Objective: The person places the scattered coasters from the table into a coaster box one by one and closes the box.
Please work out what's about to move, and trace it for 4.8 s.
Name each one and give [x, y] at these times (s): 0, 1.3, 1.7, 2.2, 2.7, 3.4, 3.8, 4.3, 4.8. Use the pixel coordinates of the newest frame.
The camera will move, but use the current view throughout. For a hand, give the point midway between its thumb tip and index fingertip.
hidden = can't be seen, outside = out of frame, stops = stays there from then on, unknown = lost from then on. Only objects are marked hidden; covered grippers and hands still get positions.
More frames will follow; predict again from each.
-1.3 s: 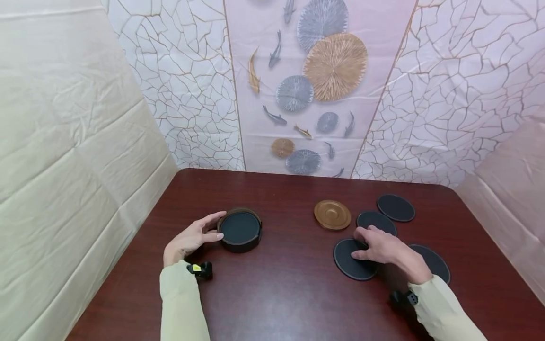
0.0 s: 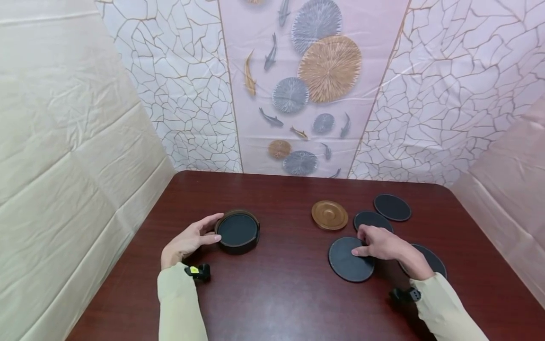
round black coaster: [351, 259] [316, 243] [295, 227] [275, 218] [262, 218] [257, 217] [249, 219] [240, 226] [241, 226]
right hand: [359, 246] [331, 230] [314, 221] [295, 216] [281, 215] [275, 213] [271, 220] [265, 226] [279, 226]

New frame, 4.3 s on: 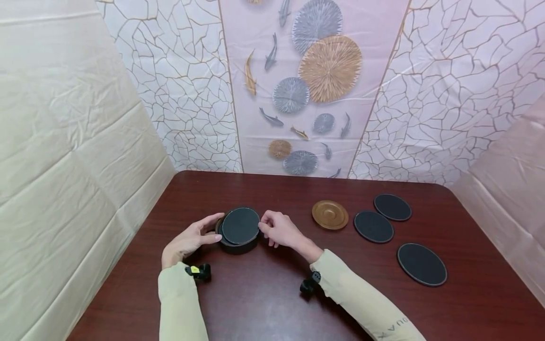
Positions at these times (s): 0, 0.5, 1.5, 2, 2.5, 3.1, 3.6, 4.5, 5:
right hand: [266, 226] [280, 226] [327, 230] [357, 230] [379, 236] [390, 229] [390, 229] [387, 227] [388, 217]

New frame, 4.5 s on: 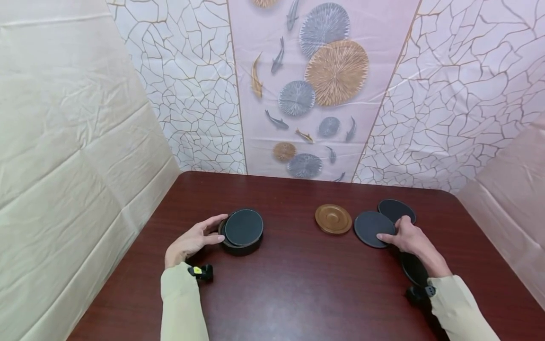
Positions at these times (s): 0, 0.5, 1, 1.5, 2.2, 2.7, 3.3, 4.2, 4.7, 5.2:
round black coaster: [375, 229] [374, 225] [370, 226] [364, 220] [331, 210] [308, 206] [274, 208] [252, 216] [245, 221] [240, 225]
right hand: [392, 232] [392, 222] [388, 215] [379, 210] [346, 199] [324, 196] [292, 200] [270, 208] [264, 211] [259, 215]

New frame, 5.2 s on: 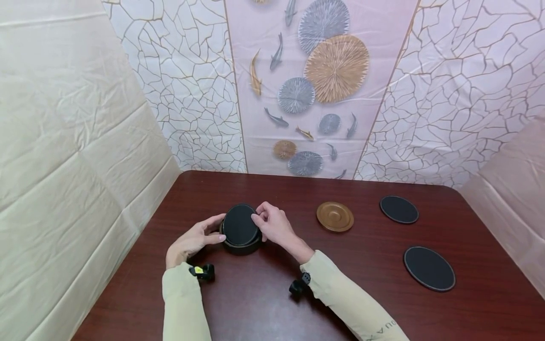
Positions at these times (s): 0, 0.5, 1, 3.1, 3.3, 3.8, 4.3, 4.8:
round black coaster: [429, 269] [429, 269] [429, 269] [429, 269] [429, 269] [431, 269] [424, 265] [403, 239]
right hand: [259, 215] [263, 217] [288, 214] unknown

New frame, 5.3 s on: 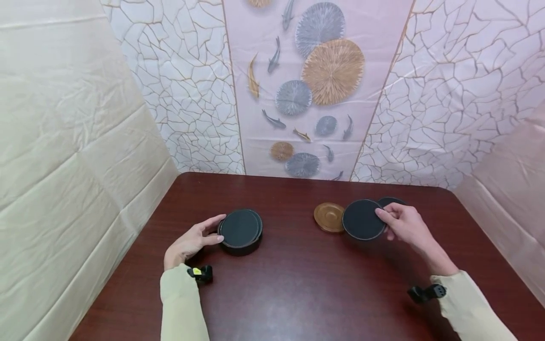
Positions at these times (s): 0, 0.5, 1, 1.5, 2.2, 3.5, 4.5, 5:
round black coaster: [364, 220] [337, 213] [313, 210] [299, 207] [284, 209] [263, 213] [239, 228] [238, 229]
right hand: [381, 214] [354, 208] [331, 206] [317, 203] [301, 205] [280, 207] [261, 226] [267, 223]

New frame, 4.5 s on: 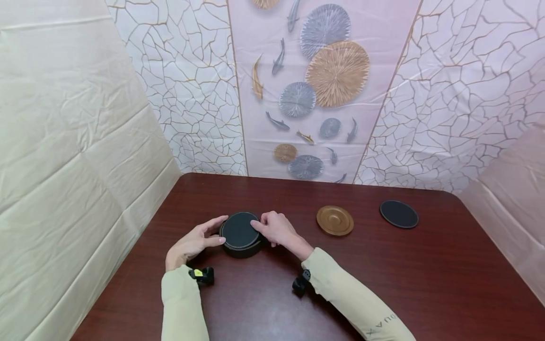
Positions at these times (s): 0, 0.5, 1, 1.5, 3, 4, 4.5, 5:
round black coaster: [399, 214] [399, 214] [399, 214] [399, 214] [399, 214] [397, 211] [395, 205] [377, 203]
right hand: [263, 228] [269, 225] [302, 215] [344, 203] [414, 215] [413, 212] [412, 196] [393, 192]

